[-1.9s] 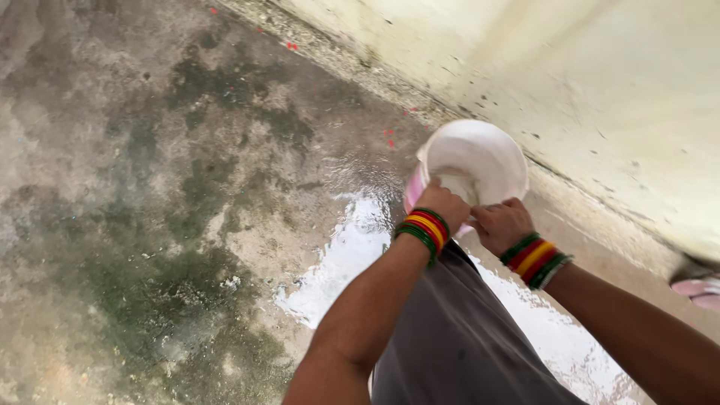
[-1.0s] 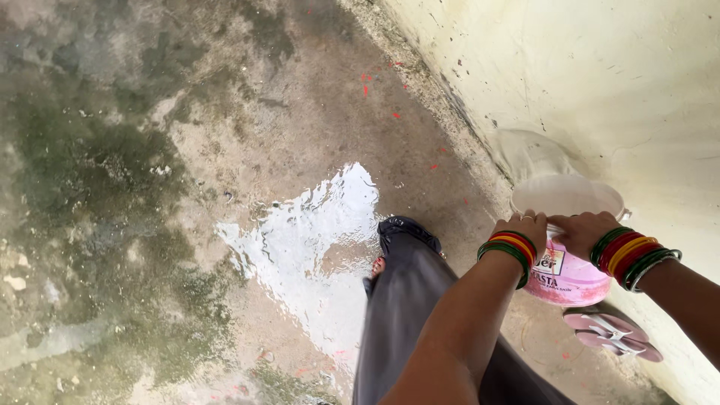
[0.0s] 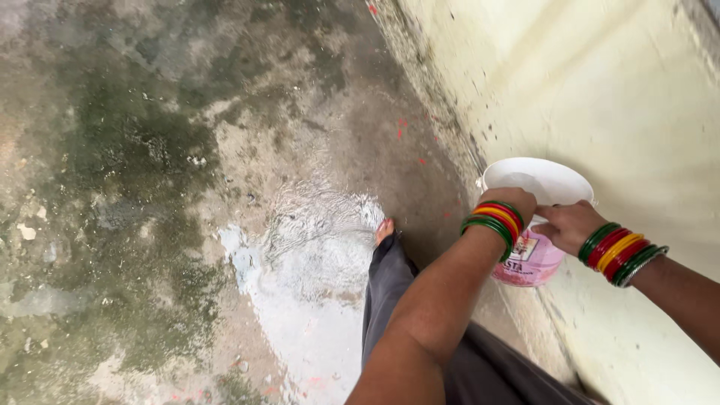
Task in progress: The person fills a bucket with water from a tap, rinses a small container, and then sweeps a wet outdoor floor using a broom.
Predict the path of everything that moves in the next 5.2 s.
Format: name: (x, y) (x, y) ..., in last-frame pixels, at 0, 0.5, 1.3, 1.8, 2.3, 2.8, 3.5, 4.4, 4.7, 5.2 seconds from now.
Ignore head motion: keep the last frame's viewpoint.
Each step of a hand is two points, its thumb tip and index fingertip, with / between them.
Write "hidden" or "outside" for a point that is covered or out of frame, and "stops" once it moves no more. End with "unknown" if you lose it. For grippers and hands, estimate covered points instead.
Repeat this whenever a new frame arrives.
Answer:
white and pink paint bucket: (533, 220) (473, 73) outside outside outside outside (233, 43) (203, 207) (271, 301) outside
left hand: (520, 211)/(519, 210) (464, 59)/(465, 67) outside outside outside outside (242, 89)/(243, 97) (222, 194)/(222, 204) (292, 283)/(291, 287) outside
right hand: (535, 229)/(530, 211) (479, 86)/(476, 75) outside outside outside outside (226, 83)/(230, 100) (211, 182)/(213, 186) (272, 276)/(277, 283) outside

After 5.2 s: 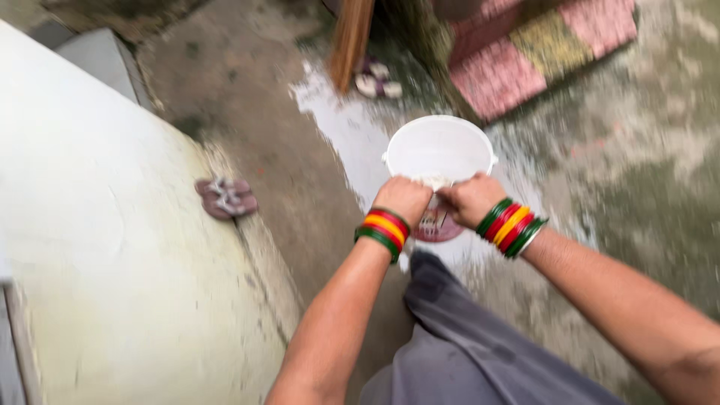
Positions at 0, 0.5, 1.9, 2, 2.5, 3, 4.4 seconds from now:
white and pink paint bucket: (439, 174) (354, 48) outside outside outside outside hidden
brown stick broom: (352, 39) (352, 39) (352, 39) (352, 39) (352, 39) (387, 19) (409, 261)
left hand: (419, 203)/(420, 200) (326, 70)/(336, 56) outside outside outside outside (320, 89)/(383, 114)
right hand: (446, 206)/(443, 198) (364, 71)/(358, 67) outside outside outside outside (357, 117)/(362, 130)

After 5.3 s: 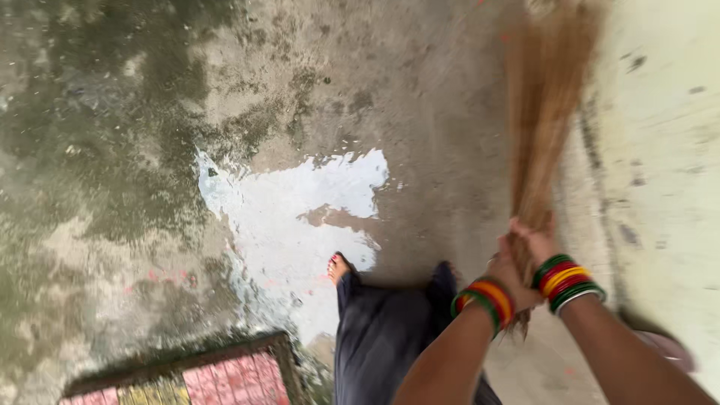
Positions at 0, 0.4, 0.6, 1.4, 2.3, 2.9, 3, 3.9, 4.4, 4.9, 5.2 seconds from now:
brown stick broom: (540, 158) (422, 148) (341, 166) (455, 115) (307, 65) outside outside outside outside outside outside
left hand: (545, 296)/(495, 234) (399, 229)/(375, 200) (360, 227)/(326, 214) (414, 194)/(397, 153) (375, 82)/(322, 75) outside outside outside outside outside outside
right hand: (515, 217)/(544, 212) (385, 189)/(392, 190) (326, 208)/(342, 188) (407, 140)/(418, 137) (314, 68)/(323, 44) outside/(436, 4) (398, 1)/(405, 28) outside outside outside outside

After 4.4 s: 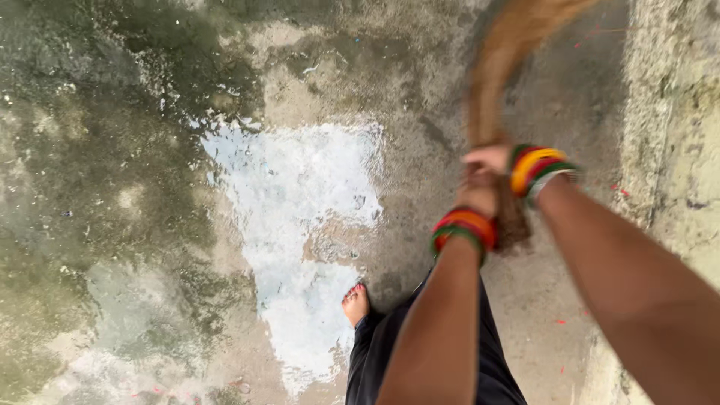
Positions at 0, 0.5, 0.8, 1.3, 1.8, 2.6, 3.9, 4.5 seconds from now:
brown stick broom: (491, 96) (341, 70) outside outside outside outside outside outside
left hand: (477, 164)/(472, 157) (460, 172)/(427, 163) (640, 71)/(585, 59) (459, 11)/(468, 26) outside outside outside outside
right hand: (474, 155)/(486, 142) (424, 160)/(422, 107) (588, 46)/outside (443, 0)/(450, 13) outside outside outside outside

